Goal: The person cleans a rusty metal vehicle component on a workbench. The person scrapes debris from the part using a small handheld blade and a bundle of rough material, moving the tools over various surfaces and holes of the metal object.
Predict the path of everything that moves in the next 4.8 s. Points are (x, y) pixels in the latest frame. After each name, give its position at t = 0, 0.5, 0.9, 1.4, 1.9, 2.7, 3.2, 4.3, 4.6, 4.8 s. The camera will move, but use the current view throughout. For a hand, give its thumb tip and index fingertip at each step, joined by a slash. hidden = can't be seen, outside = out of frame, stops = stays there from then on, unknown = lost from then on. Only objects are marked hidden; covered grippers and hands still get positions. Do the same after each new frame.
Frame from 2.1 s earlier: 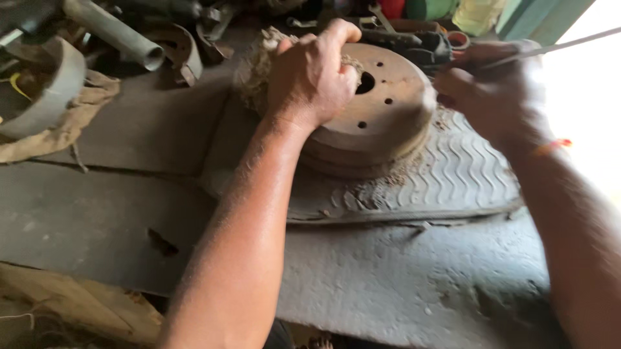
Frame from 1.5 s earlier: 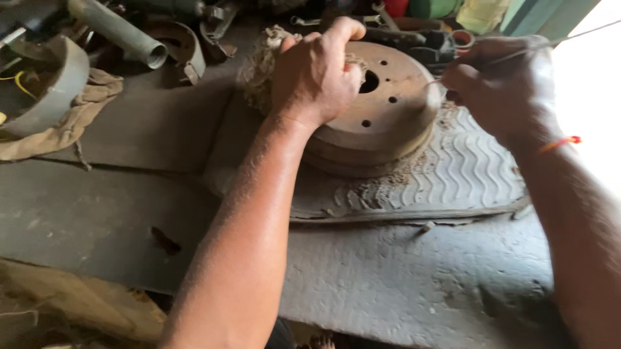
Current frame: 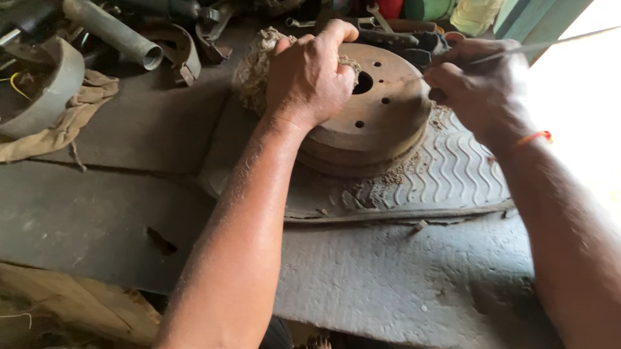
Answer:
thin metal hacksaw blade: (514, 51) (501, 43) (494, 52) (488, 52) (499, 46) (486, 46) (488, 46) (501, 45) (525, 56) (519, 59)
left hand: (342, 64)/(352, 33) (341, 61)/(353, 33) (339, 65)/(350, 35) (339, 63)/(349, 32) (343, 62)/(352, 31) (341, 62)/(352, 32) (339, 61)/(349, 32) (338, 66)/(350, 35) (330, 64)/(337, 34) (316, 68)/(306, 40)
right hand: (435, 69)/(429, 71) (427, 69)/(424, 73) (428, 65)/(423, 70) (423, 71)/(423, 74) (428, 71)/(425, 72) (422, 74)/(421, 75) (419, 71)/(418, 72) (434, 64)/(429, 69) (437, 70)/(432, 78) (444, 76)/(437, 77)

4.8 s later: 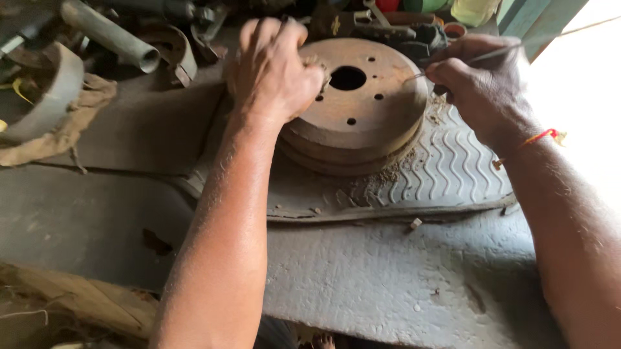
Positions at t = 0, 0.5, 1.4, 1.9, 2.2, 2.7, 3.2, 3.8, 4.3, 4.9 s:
thin metal hacksaw blade: (514, 47) (533, 66) (517, 60) (490, 65) (494, 69) (485, 51) (484, 64) (477, 61) (488, 51) (505, 34)
bundle of rough brown rag: (238, 70) (272, 53) (240, 84) (241, 89) (241, 87) (242, 83) (239, 85) (240, 84) (243, 84) (284, 81)
left hand: (307, 63)/(297, 35) (297, 43)/(290, 19) (309, 58)/(300, 48) (314, 57)/(306, 52) (314, 57)/(306, 52) (317, 52)/(309, 48) (313, 55)/(308, 51) (314, 55)/(307, 50) (317, 51)/(313, 45) (401, 77)/(399, 59)
right hand: (437, 67)/(430, 68) (439, 75)/(438, 69) (427, 75)/(423, 68) (413, 78)/(409, 73) (415, 77)/(408, 71) (410, 75)/(408, 76) (405, 74)/(400, 70) (406, 74)/(399, 72) (536, 18)/(538, 9) (458, 27)/(452, 34)

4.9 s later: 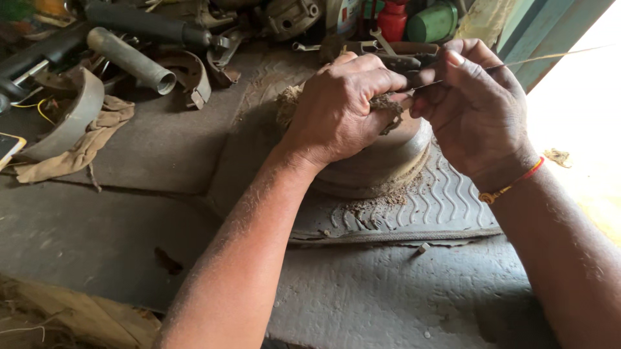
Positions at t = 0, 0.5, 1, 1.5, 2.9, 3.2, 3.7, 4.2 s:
thin metal hacksaw blade: (505, 65) (470, 25) (474, 95) (507, 110) (492, 103) (495, 104) (490, 102) (514, 98)
bundle of rough brown rag: (296, 103) (328, 83) (267, 86) (255, 111) stops
left hand: (407, 102)/(405, 85) (373, 44)/(368, 57) (323, 44)/(318, 56) (307, 75)/(305, 73) (313, 74)/(307, 74) (313, 75)/(307, 74) (313, 74)/(306, 72) (311, 70)/(305, 69)
right hand: (461, 58)/(455, 63) (445, 75)/(471, 62) (443, 109)/(450, 79) (435, 112)/(428, 107) (426, 101)/(423, 100) (428, 104)/(426, 105) (426, 102)/(423, 108) (425, 96)/(426, 93)

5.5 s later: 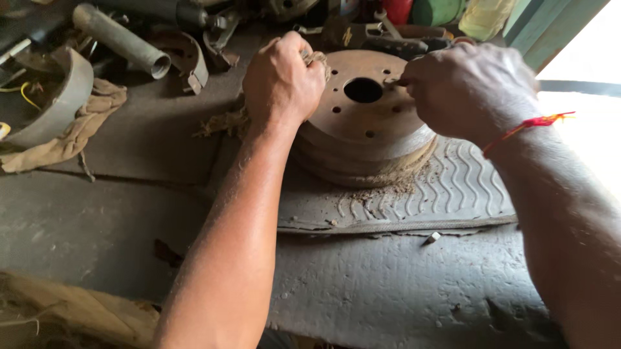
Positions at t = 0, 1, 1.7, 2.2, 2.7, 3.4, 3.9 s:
right hand: (418, 82)/(416, 84) (416, 83)/(413, 83) (411, 83)/(407, 84) (418, 80)/(421, 85) (439, 83)/(429, 78) (436, 79)/(433, 80) (432, 80)/(430, 87)

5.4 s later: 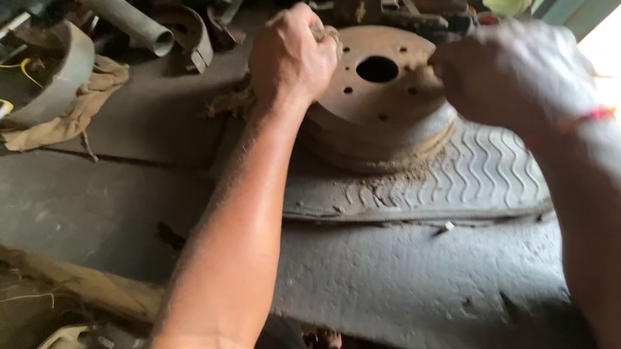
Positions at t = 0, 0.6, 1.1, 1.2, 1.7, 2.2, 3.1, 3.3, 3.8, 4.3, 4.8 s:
thin metal hacksaw blade: (534, 72) (529, 84) (524, 91) (531, 65) (535, 80) (543, 71) (548, 71) (556, 89) (557, 67) (555, 75) (555, 63)
right hand: (440, 64)/(438, 64) (440, 73)/(435, 65) (443, 71)/(438, 71) (445, 60)/(437, 55) (445, 75)/(443, 69) (456, 69)/(450, 64) (471, 63)/(457, 61) (472, 77)/(465, 78) (487, 69)/(477, 73) (490, 66)/(476, 66) (482, 61)/(481, 73)

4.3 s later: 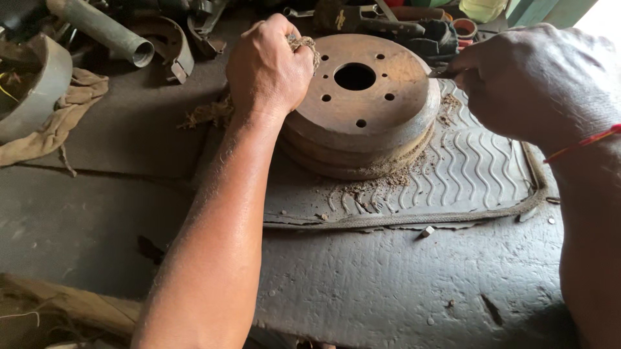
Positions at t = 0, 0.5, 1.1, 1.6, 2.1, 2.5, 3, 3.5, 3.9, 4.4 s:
thin metal hacksaw blade: (534, 76) (534, 63) (539, 71) (538, 65) (534, 58) (525, 69) (527, 48) (516, 40) (510, 42) (513, 53)
right hand: (471, 68)/(458, 68) (464, 64)/(464, 74) (456, 82)/(456, 73) (444, 71)/(444, 67) (445, 58)/(444, 57) (430, 71)/(432, 61) (423, 63)/(432, 50) (422, 63)/(426, 45) (419, 56)/(427, 47) (420, 65)/(425, 61)

